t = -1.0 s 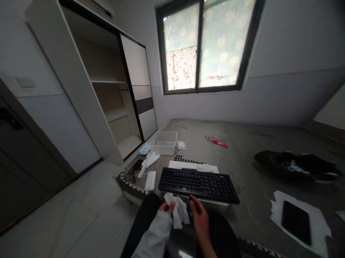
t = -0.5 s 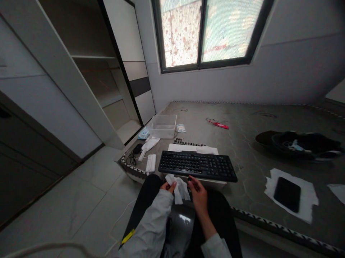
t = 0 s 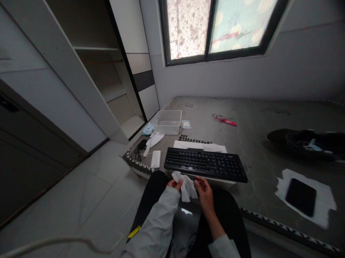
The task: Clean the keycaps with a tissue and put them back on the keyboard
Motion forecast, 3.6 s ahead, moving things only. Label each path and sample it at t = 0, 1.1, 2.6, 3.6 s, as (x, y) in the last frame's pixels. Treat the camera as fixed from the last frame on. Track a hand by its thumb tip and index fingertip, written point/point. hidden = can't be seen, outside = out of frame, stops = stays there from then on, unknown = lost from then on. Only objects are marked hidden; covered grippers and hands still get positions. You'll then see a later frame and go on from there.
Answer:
white tissue: (185, 186) (177, 182) (181, 182) hidden
black keycap: (195, 180) (189, 180) (179, 153) (178, 154)
left hand: (182, 179)/(182, 179) (173, 174)/(177, 175) (176, 173)/(180, 176) unknown
right hand: (195, 181)/(196, 179) (187, 181)/(189, 181) (178, 152)/(180, 154) (177, 152)/(180, 153)

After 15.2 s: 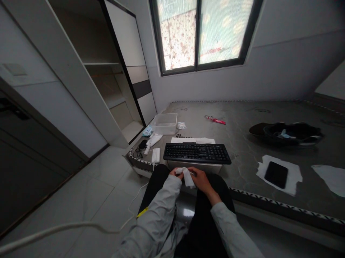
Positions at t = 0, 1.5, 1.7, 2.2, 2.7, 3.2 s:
white tissue: (185, 176) (185, 170) (183, 169) (182, 169) (180, 168) (178, 168)
black keycap: hidden (192, 164) (192, 165) (190, 162) (175, 146) (173, 147)
left hand: (187, 173)/(183, 170) (183, 169)/(180, 167) (182, 168)/(179, 166) (180, 167)/(178, 166) (178, 166)/(177, 166) (175, 165)/(174, 165)
right hand: (188, 174)/(184, 170) (190, 166)/(191, 164) (190, 165)/(193, 165) (190, 163)/(193, 162) (174, 146)/(175, 146) (172, 146)/(173, 147)

